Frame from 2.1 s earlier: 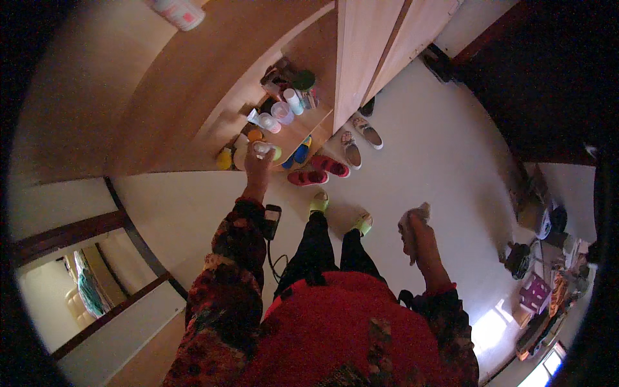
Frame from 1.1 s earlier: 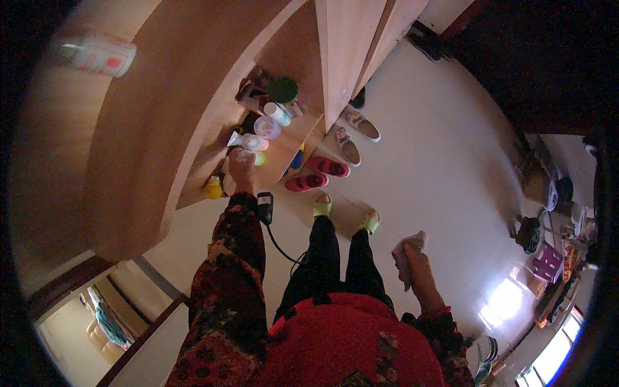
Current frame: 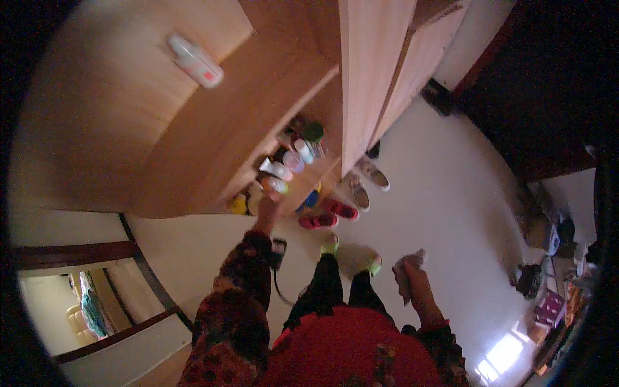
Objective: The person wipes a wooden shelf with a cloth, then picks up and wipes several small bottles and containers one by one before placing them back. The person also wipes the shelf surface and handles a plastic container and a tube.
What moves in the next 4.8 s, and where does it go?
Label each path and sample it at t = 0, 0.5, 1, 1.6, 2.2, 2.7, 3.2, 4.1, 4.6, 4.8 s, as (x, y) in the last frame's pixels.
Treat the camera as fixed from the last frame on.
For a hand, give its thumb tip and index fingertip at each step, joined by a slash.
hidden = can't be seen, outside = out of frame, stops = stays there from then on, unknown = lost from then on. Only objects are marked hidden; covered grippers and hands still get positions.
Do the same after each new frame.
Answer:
gray cleaning cloth: (406, 271) (421, 253) (434, 257) (444, 242) (502, 255) (478, 275) (444, 320) (443, 359) (462, 376) (448, 371)
pink spray bottle with clear cap: (196, 62) (196, 62) (221, 59) (266, 68) (454, 273) (446, 268) (426, 294) (444, 344) (450, 367) (463, 366)
left hand: (288, 195)/(284, 189) (250, 82)/(228, 65) (225, 45)/(197, 35) (260, 54)/(247, 36) (458, 290)/(478, 247) (447, 286)/(473, 250) (422, 316)/(454, 287) (432, 367)/(484, 351) (441, 378)/(481, 353) (450, 380)/(486, 356)
right hand: (407, 264)/(398, 273) (426, 245)/(412, 253) (439, 251)/(423, 254) (466, 240)/(444, 225) (496, 276)/(489, 237) (481, 294)/(476, 271) (453, 321)/(453, 303) (464, 358)/(464, 342) (477, 382)/(492, 345) (457, 382)/(476, 345)

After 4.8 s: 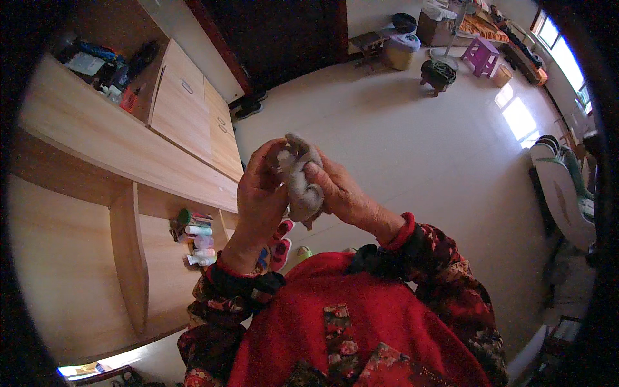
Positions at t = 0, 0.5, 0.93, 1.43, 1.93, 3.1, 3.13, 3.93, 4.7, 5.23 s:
gray cleaning cloth: (304, 181) (311, 198) (321, 188) (322, 190) (330, 186) (318, 194) (320, 194) (326, 166) (313, 167) (320, 157)
pink spray bottle with clear cap: (288, 164) (296, 161) (287, 167) (287, 164) (295, 166) (293, 156) (290, 160) (289, 164) (301, 179) (308, 188)
left hand: (301, 179)/(281, 139) (296, 168)/(286, 132) (294, 159)/(300, 145) (293, 153)/(308, 139) (301, 160)/(313, 139) (294, 168)/(313, 150) (297, 167)/(311, 152) (292, 160)/(300, 147) (302, 162)/(313, 153) (302, 161)/(312, 154)
right hand: (302, 172)/(293, 148) (300, 189)/(298, 166) (305, 171)/(292, 171) (309, 167)/(299, 174) (306, 169)/(299, 166) (314, 165)/(300, 172) (315, 162)/(300, 168) (336, 133)/(313, 145) (303, 142)/(300, 137) (310, 138)/(305, 135)

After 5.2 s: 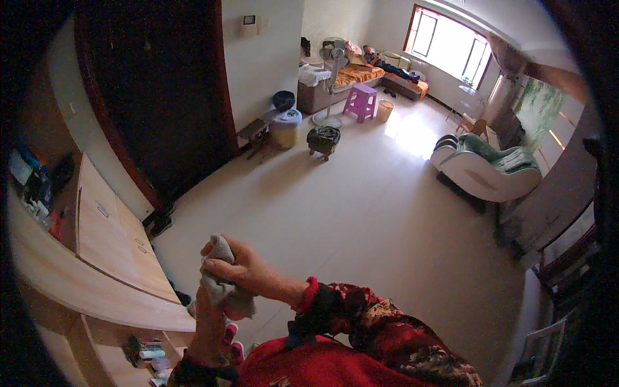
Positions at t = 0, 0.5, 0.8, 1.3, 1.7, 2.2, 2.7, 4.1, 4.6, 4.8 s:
gray cleaning cloth: (221, 276) (233, 270) (236, 270) (230, 287) (227, 289) (228, 302) (238, 310) (284, 329) (274, 329) (273, 329)
pink spray bottle with clear cap: (226, 298) (222, 306) (224, 305) (228, 318) (226, 309) (177, 278) (149, 326) (169, 368) (172, 368) (173, 369)
left hand: (213, 278)/(221, 267) (189, 284)/(232, 272) (204, 284)/(237, 278) (207, 273)/(234, 267) (210, 274)/(231, 267) (200, 272)/(200, 266) (203, 303)/(181, 281) (182, 365)/(174, 370) (188, 368)/(178, 374) (191, 367)/(189, 372)
right hand: (208, 263)/(205, 259) (216, 267)/(207, 255) (218, 260)/(214, 246) (216, 286)/(202, 268) (221, 285)/(203, 264) (216, 283)/(214, 285) (215, 281)/(210, 293) (272, 323)/(279, 329) (262, 322)/(270, 329) (262, 321)/(269, 328)

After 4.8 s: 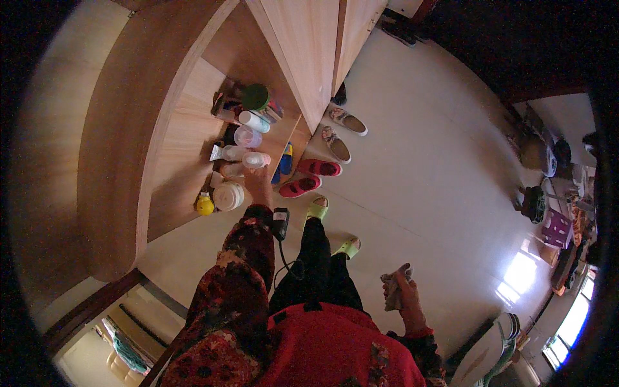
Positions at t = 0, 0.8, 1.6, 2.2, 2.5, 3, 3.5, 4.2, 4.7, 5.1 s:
gray cleaning cloth: (393, 288) (400, 284) (430, 383) (467, 344) (407, 355) (314, 336) (252, 354) (113, 235) (142, 183) (178, 76)
pink spray bottle with clear cap: (255, 160) (245, 169) stops
left hand: (269, 165)/(258, 162) (299, 176)/(299, 180) (453, 292)/(497, 269) (429, 331)/(475, 310) (413, 361)/(429, 341) (301, 320)/(299, 297) (247, 355)/(255, 349) (136, 293)/(133, 284) (130, 245)/(109, 232) (134, 235)/(99, 222)
right hand: (400, 272)/(390, 277) (408, 269)/(395, 272) (417, 383)/(443, 382) (454, 355)/(466, 338) (418, 360)/(404, 339) (332, 352)/(330, 318) (254, 364)/(259, 314) (128, 260)/(109, 211) (150, 216)/(129, 178) (164, 111)/(166, 53)

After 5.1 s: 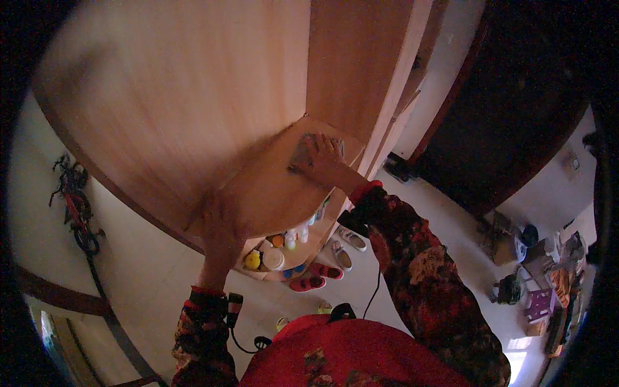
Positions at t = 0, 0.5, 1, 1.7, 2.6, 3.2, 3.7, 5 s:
gray cleaning cloth: (311, 153) (300, 137) (241, 194) (276, 215) (386, 140) (381, 65) (360, 115) outside
left hand: (248, 220)/(230, 193) (253, 228)/(229, 196) (233, 232)/(216, 200) (235, 214)/(223, 190) (237, 208)/(222, 188) (239, 220)/(224, 196) (222, 226)/(214, 204) (198, 250)/(186, 232)
right hand: (296, 166)/(307, 137) (278, 153)/(287, 130) (221, 215)/(224, 193) (279, 232)/(263, 214) (377, 146)/(384, 135) (366, 76)/(391, 61) (359, 115)/(370, 109) outside

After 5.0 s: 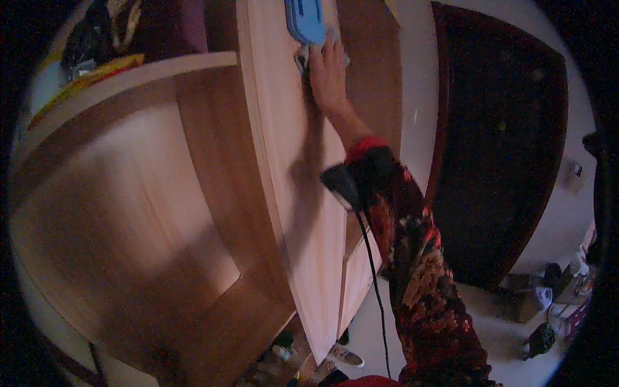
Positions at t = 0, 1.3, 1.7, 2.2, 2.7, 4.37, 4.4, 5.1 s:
gray cleaning cloth: (314, 56) (316, 261) (316, 298) (305, 301) (306, 279) (333, 265) (333, 269) (317, 338)
left hand: (178, 368)/(166, 352) (173, 371)/(164, 355) (173, 370)/(163, 354) (169, 373)/(159, 356) (168, 366)/(158, 351) (166, 359)/(158, 345) (164, 360)/(156, 346) (152, 363)/(142, 348)
right hand: (312, 64)/(317, 43) (304, 269)/(324, 252) (303, 297)/(314, 291) (298, 306)/(315, 293) (290, 286)/(310, 274) (326, 267)/(339, 254) (328, 273)/(339, 261) (313, 332)/(308, 335)

